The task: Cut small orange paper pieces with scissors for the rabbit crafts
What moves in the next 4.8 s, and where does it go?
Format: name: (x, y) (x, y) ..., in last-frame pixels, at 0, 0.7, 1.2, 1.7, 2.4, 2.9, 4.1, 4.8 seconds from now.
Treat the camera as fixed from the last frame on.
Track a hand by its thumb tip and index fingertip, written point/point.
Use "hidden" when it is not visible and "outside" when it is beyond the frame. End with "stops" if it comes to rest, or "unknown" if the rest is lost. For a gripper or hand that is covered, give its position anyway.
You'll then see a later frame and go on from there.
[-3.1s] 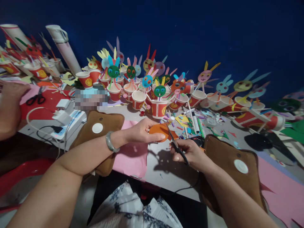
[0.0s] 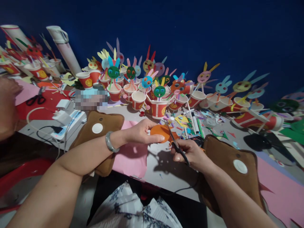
black-handled scissors: (175, 143) (175, 143) (175, 143) (175, 143) (175, 143) (175, 143) (176, 144) (182, 136)
round orange paper piece: (160, 132) (160, 131) (160, 131) (160, 131) (159, 132) (159, 132) (157, 131) (156, 124)
left hand: (166, 140)/(161, 141) (166, 138)/(158, 139) (164, 138)/(157, 139) (164, 137)/(158, 138) (163, 139)/(156, 139) (162, 139)/(156, 139) (161, 138)/(158, 138) (155, 125)/(156, 130)
right hand: (172, 158)/(176, 156) (173, 157)/(177, 156) (172, 156)/(177, 156) (172, 157)/(178, 156) (172, 157)/(176, 156) (171, 156)/(177, 157) (171, 154)/(177, 156) (172, 139)/(177, 146)

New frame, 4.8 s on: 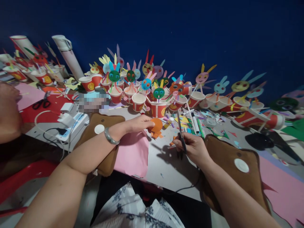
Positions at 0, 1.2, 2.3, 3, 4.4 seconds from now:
black-handled scissors: (181, 136) (182, 141) (182, 138) (163, 131) (156, 134)
round orange paper piece: (156, 125) (163, 138) (164, 137) (147, 137) hidden
orange paper scrap: (156, 135) (156, 135) (156, 135) (128, 138) (130, 140)
right hand: (172, 139)/(177, 145) (170, 140)/(173, 140) (170, 138)/(173, 138) (150, 138)/(157, 135) (151, 139)/(155, 138)

